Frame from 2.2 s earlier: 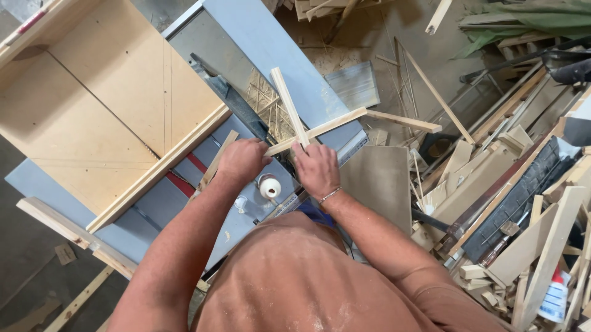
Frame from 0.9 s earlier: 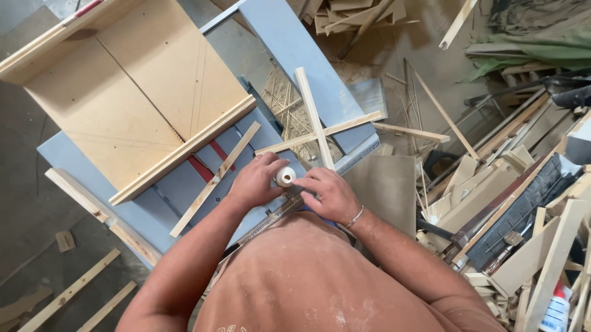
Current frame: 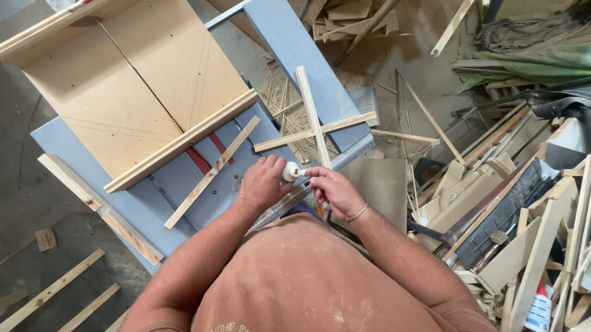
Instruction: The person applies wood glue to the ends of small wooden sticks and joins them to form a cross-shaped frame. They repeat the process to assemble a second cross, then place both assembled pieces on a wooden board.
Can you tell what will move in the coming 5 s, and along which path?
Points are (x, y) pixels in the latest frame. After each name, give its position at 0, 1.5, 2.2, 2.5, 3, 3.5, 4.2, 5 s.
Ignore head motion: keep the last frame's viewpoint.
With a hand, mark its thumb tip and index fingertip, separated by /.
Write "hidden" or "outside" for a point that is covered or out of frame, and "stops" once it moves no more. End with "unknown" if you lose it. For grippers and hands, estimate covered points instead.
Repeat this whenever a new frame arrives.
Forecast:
wooden cross frame: (318, 131) (319, 126) (317, 120) stops
left hand: (293, 184)/(281, 169) (271, 159)/(261, 155) (271, 160)/(263, 157) stops
right hand: (312, 181)/(304, 173) (326, 133)/(323, 135) (323, 130)/(323, 124) (310, 140)/(308, 135) (316, 134)/(319, 123) (313, 134)/(311, 127) (314, 134)/(312, 128) (317, 132)/(316, 127)

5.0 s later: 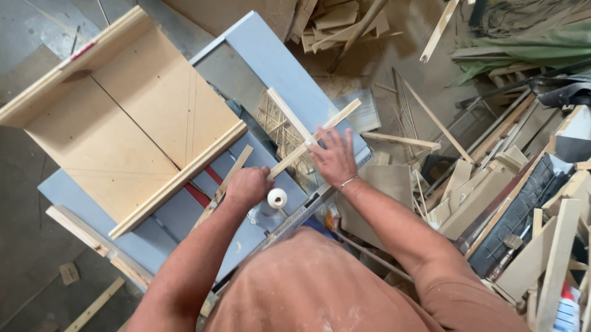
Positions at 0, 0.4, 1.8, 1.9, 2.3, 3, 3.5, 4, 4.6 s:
wooden cross frame: (310, 140) (310, 140) (300, 129) (281, 138) (223, 217) (217, 226) (194, 250) (186, 265) (217, 241)
left hand: (270, 184)/(263, 179) (272, 183)/(264, 178) (268, 176)/(251, 170) (266, 182)/(256, 169) (234, 239)/(234, 237) (228, 254)/(228, 264) (210, 265)/(221, 266) (204, 270)/(209, 261) (225, 271)/(207, 271)
right hand: (311, 152)/(310, 146) (315, 145)/(317, 144) (326, 161)/(325, 129) (315, 171)/(308, 144) (279, 236)/(275, 196) (262, 236)/(251, 208) (242, 286)/(229, 241) outside/(218, 296) (252, 285)/(229, 260)

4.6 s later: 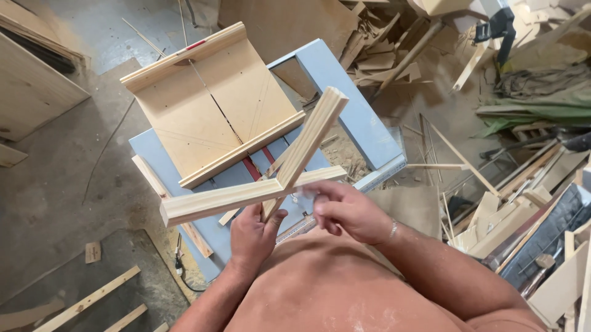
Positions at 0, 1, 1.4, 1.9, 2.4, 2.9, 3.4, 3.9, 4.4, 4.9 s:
wooden cross frame: (282, 187) (291, 169) (290, 174) (287, 163) (283, 159) (280, 160) (284, 160) (284, 164) (211, 173) (194, 229)
left hand: (286, 211)/(267, 215) (267, 194)/(263, 181) (280, 203)/(271, 193) (280, 205)/(274, 181) (285, 203)/(282, 185) (280, 198)/(281, 191) (282, 196)/(289, 191) (283, 195)/(281, 177) (207, 205)/(242, 196) (192, 261)/(237, 249)
right hand: (318, 208)/(300, 188) (312, 180)/(297, 163) (325, 191)/(306, 184) (302, 194)/(283, 171) (311, 197)/(300, 177) (307, 189)/(306, 154) (309, 195)/(301, 159) (301, 207)/(291, 157) (257, 221)/(227, 199) (229, 219)/(211, 216)

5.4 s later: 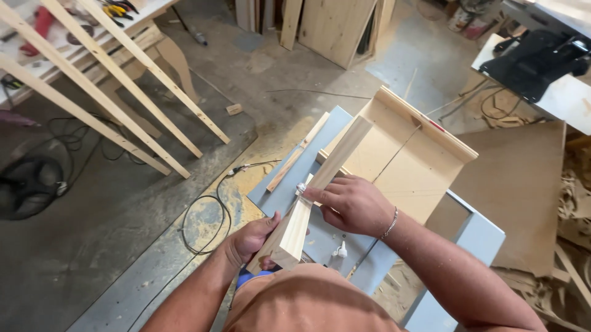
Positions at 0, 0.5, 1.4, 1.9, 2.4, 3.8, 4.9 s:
wooden cross frame: (303, 198) (295, 197) (348, 190) (453, 194) (414, 161) (385, 145) (385, 145)
notched wooden stick: (298, 151) (298, 151) (298, 151) (298, 151) (298, 151) (298, 151) (281, 118)
left hand: (278, 211)/(297, 243) (268, 212)/(297, 236) (342, 223)/(331, 208) (328, 240)/(324, 231) (313, 242)/(308, 234) (288, 178)/(271, 164) (251, 165)/(251, 157)
right hand: (320, 205)/(301, 190) (345, 227)/(321, 206) (372, 228)/(378, 198) (456, 231)/(478, 216) (411, 196)/(426, 176) (338, 218)/(360, 198) (248, 160)/(264, 127)

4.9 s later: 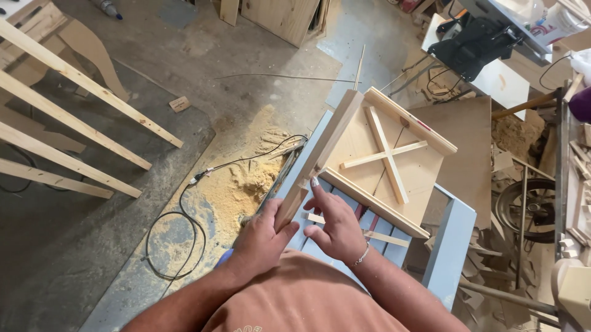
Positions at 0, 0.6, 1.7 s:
left hand: (295, 225)/(286, 209) (291, 225)/(286, 213) (276, 220)/(266, 193)
right hand: (308, 232)/(311, 183) (292, 239)/(299, 183) (315, 204)/(304, 191)

